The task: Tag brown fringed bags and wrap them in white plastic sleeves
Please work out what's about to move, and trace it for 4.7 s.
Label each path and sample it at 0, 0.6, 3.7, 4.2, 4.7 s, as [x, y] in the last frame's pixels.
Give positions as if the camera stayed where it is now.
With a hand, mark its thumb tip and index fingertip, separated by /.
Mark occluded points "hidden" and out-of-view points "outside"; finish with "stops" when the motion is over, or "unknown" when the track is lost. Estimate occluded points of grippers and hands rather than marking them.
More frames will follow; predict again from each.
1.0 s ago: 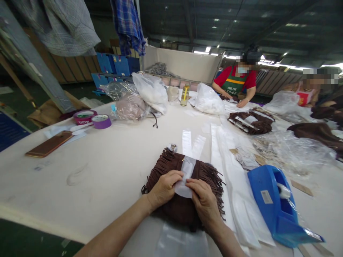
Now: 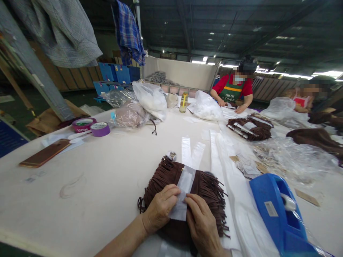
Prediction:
translucent white plastic wrap band: [184, 191] [183, 201] [184, 204] [183, 201] [184, 200]
left hand: [176, 201]/[180, 204] [176, 218]/[180, 216] [169, 236]/[181, 233] [161, 226]/[179, 233] [161, 222]/[179, 227]

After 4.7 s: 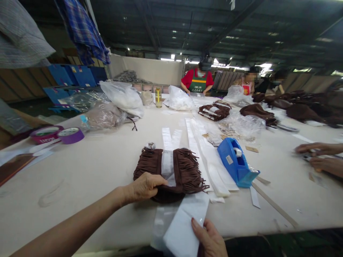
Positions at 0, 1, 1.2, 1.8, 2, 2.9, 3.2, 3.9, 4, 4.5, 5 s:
left hand: [153, 188]/[168, 187] [160, 189]/[171, 187] [164, 194]/[172, 186] [164, 193]/[171, 186] [164, 193]/[172, 185] [167, 194]/[172, 187] stops

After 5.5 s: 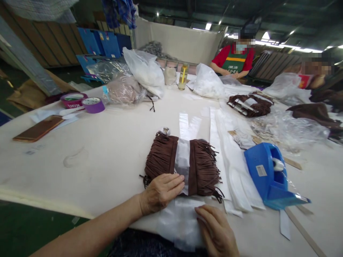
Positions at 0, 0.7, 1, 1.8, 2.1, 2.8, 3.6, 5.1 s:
left hand: [178, 192]/[185, 187] [178, 192]/[184, 186] [177, 191]/[185, 185] [178, 191]/[184, 185] [177, 195]/[184, 191] [175, 184]/[171, 164] [180, 186]/[185, 180] [171, 187]/[187, 182]
right hand: [203, 223]/[196, 212] [191, 227]/[182, 216] [190, 224]/[181, 216] unknown

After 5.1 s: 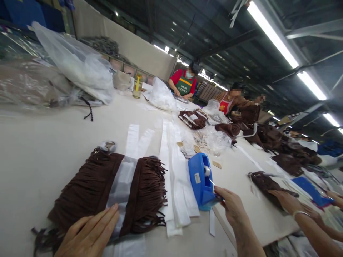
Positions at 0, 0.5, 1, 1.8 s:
piece of clear tape: hidden [213, 217] [180, 203] [123, 179]
left hand: [95, 236]/[122, 218] [96, 234]/[123, 217] [105, 236]/[121, 213] [105, 229]/[119, 215]

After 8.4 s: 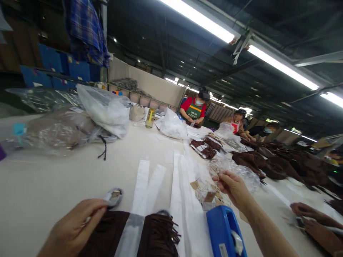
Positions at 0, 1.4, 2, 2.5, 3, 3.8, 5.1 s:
brown fringed bag: hidden [80, 251] [80, 251] [95, 237] [85, 233] [77, 240] [80, 240]
thin plastic tag loop: [218, 175] [132, 220] [130, 223] [109, 208] [100, 206] [100, 204] [93, 207]

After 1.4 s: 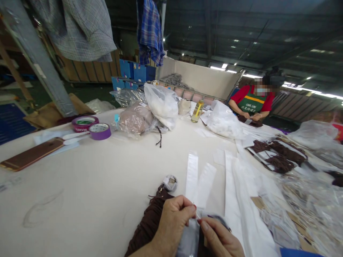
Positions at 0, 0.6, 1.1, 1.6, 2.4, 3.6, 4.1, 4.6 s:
brown fringed bag: [166, 232] [166, 232] [163, 213] [157, 207] [152, 209] [153, 210] [152, 209] [159, 204]
thin plastic tag loop: [197, 216] [192, 217] [171, 192] [163, 187] [162, 184] [156, 185] [152, 184] [154, 180]
left hand: [196, 207]/[195, 215] [189, 208]/[188, 216] [164, 189]/[162, 190] [161, 183]/[160, 188] [161, 185]/[160, 188] [152, 193]/[157, 194] [145, 178]/[148, 182] [153, 179]/[155, 179]

